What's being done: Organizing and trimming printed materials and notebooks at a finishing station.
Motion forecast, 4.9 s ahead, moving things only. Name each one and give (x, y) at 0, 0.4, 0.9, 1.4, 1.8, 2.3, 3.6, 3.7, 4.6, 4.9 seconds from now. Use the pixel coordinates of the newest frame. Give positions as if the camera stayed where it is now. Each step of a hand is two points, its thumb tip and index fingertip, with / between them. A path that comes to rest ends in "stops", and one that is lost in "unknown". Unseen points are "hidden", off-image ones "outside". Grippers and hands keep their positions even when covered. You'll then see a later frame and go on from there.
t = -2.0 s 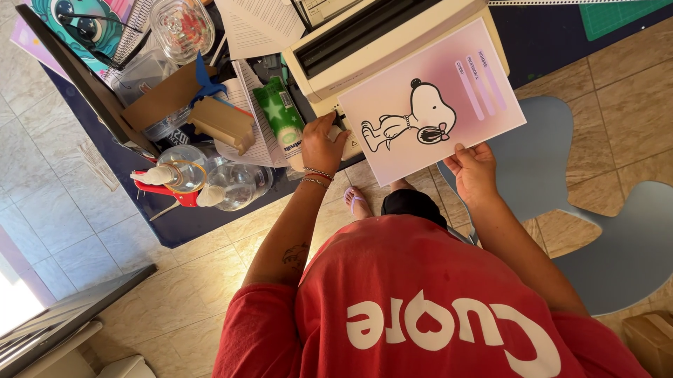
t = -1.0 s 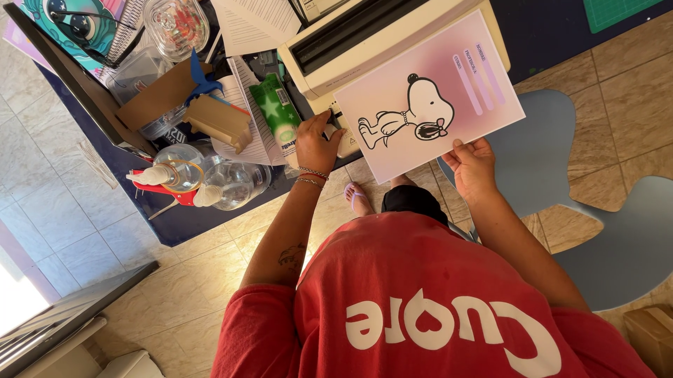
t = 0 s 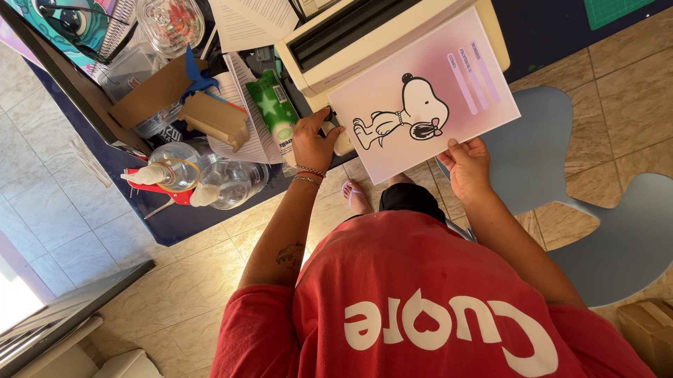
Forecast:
left hand: (342, 128)/(328, 110) (343, 130)/(328, 110) (401, 151)/(390, 116) (401, 149)/(387, 106) stops

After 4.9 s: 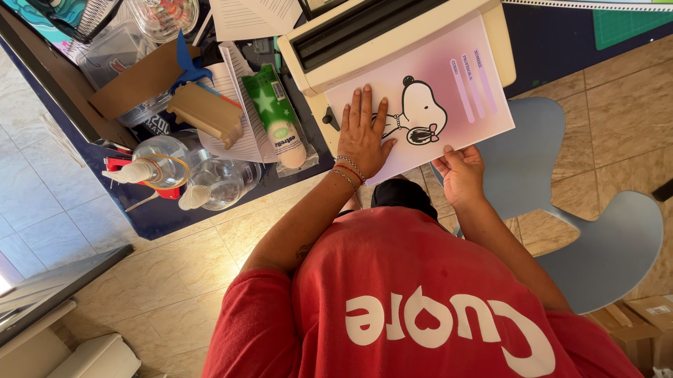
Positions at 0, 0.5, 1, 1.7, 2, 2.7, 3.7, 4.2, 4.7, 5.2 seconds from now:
pink Snoopy cover sheet: (420, 101) (418, 96) (416, 92) (415, 92) (414, 92) (414, 93) (410, 95) (413, 86) (413, 95) (413, 96)
binding machine lever with black grip: hidden hidden hidden hidden hidden hidden outside (534, 29) (555, 9) outside
left hand: (395, 141)/(385, 99) (393, 133)/(382, 90) (389, 129)/(379, 86) (401, 140)/(388, 92) (401, 138)/(387, 92) (400, 136)/(386, 92) (401, 131)/(387, 89) (404, 130)/(388, 88) (406, 135)/(389, 91) (406, 135)/(388, 93)
right hand: (448, 146)/(455, 143) (447, 139)/(453, 136) (445, 134)/(451, 132) (444, 135)/(450, 132) (442, 134)/(449, 130) (453, 123)/(458, 126) outside (538, 93)/(558, 85) (575, 78)/(598, 51) (581, 77)/(655, 62)

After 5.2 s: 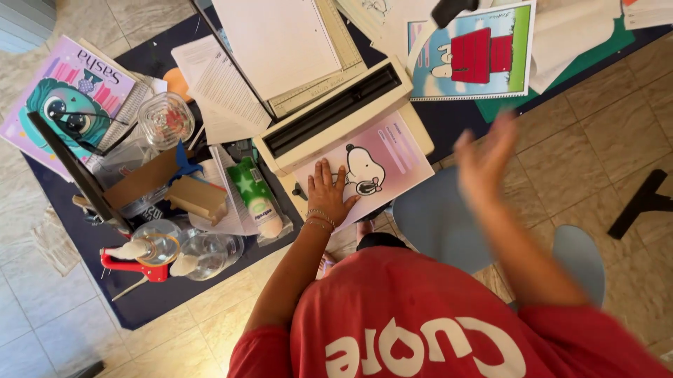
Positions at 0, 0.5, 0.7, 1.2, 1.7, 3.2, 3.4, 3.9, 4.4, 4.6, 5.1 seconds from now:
pink Snoopy cover sheet: (361, 168) (365, 170) (366, 170) (365, 167) (364, 167) (375, 173) (381, 184) (394, 193) (414, 206) (416, 215) (370, 261)
left hand: (361, 198)/(342, 168) (358, 194)/(344, 168) (360, 203)/(345, 176) (360, 239)/(349, 213) (352, 242)/(340, 216) (335, 223)/(322, 221) (336, 224)/(323, 222) (336, 223)/(326, 217) (330, 236)/(327, 226) (325, 247)/(323, 230) (329, 277)/(309, 287)
right hand: (458, 138)/(500, 124) (386, 190)/(389, 195) (382, 191)/(386, 191) (382, 187)/(386, 187) (383, 187)/(388, 187) (413, 182)/(420, 177) (420, 191)/(428, 186) (436, 206)/(443, 199) (465, 222)/(475, 207) (469, 236)/(481, 217) (421, 250)/(416, 238)

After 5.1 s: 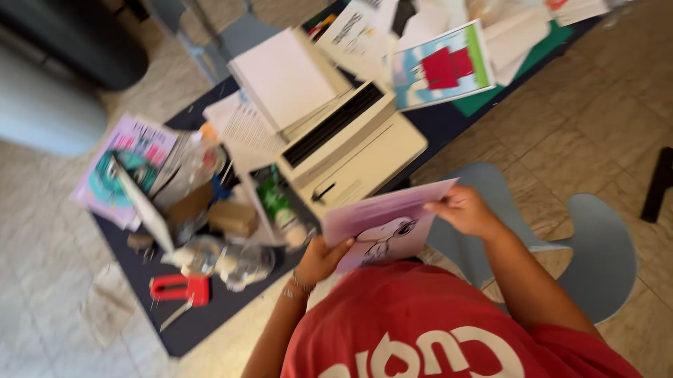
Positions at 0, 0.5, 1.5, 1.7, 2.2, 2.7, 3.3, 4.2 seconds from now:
pink Snoopy cover sheet: (384, 224) (335, 177) (239, 255) (195, 361) outside outside outside outside
Snoopy red doghouse cover sheet: (442, 67) (435, 69) (359, 138) (329, 164) (125, 293) outside outside hidden
left hand: (350, 243)/(335, 255) (319, 204)/(310, 227) (255, 313)/(242, 291) outside outside outside outside outside
right hand: (426, 207)/(419, 199) (473, 81)/(492, 73) unknown

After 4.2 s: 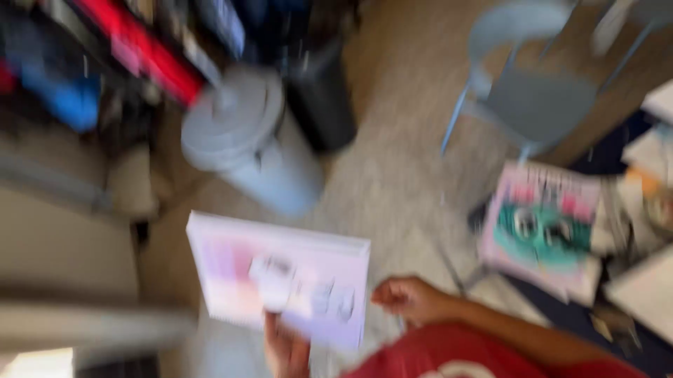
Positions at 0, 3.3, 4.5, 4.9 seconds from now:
pink Snoopy cover sheet: (282, 278) outside outside outside
left hand: (266, 305)/(278, 284) outside outside outside
right hand: (383, 310)/(376, 302) outside outside outside

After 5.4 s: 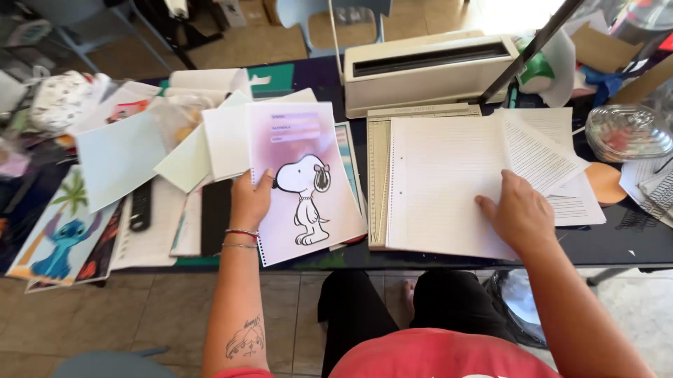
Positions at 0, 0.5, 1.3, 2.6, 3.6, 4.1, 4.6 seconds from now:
pink Snoopy cover sheet: (303, 181) (200, 250) (187, 268) (177, 284) (188, 281) (211, 256) (223, 251)
Snoopy red doghouse cover sheet: (347, 168) (317, 188) stops
stack of punched lined paper: (450, 184) (450, 184) (450, 184) (458, 189) (465, 182) (478, 180) (464, 187)
left hand: (269, 172)/(263, 164) (163, 289)/(170, 266) (201, 274)/(203, 261) (201, 274)/(201, 261) (209, 276)/(212, 261) (230, 270)/(228, 252) (237, 264)/(234, 253)
right hand: (480, 198)/(507, 172) (488, 203)/(509, 185) (487, 205)/(509, 183) (496, 210)/(516, 173) (524, 202)/(523, 170) (538, 206)/(526, 169) (527, 209)/(528, 173)

